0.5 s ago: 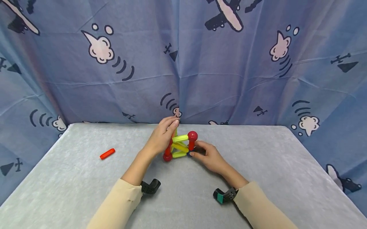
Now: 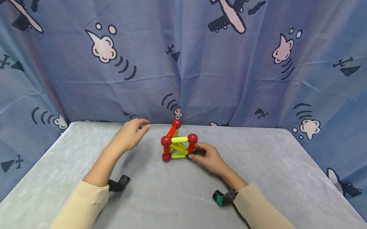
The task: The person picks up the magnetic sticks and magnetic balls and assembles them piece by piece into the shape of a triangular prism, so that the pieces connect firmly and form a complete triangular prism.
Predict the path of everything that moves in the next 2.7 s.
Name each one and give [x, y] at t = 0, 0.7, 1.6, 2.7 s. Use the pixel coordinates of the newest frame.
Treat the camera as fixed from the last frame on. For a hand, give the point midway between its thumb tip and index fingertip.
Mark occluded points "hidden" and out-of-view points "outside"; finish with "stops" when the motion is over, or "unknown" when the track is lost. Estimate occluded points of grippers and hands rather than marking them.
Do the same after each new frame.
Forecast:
magnetic stick-and-ball prism structure: [178, 142] [168, 151] [170, 152] [181, 143]
red magnetic stick: [171, 132] [171, 132] [170, 137] [185, 130]
red magnetic stick: [109, 152] [110, 151] [156, 135] [181, 139]
left hand: [157, 125] [114, 154] [163, 138] [186, 142]
right hand: [195, 152] [186, 165] [186, 155] [194, 154]

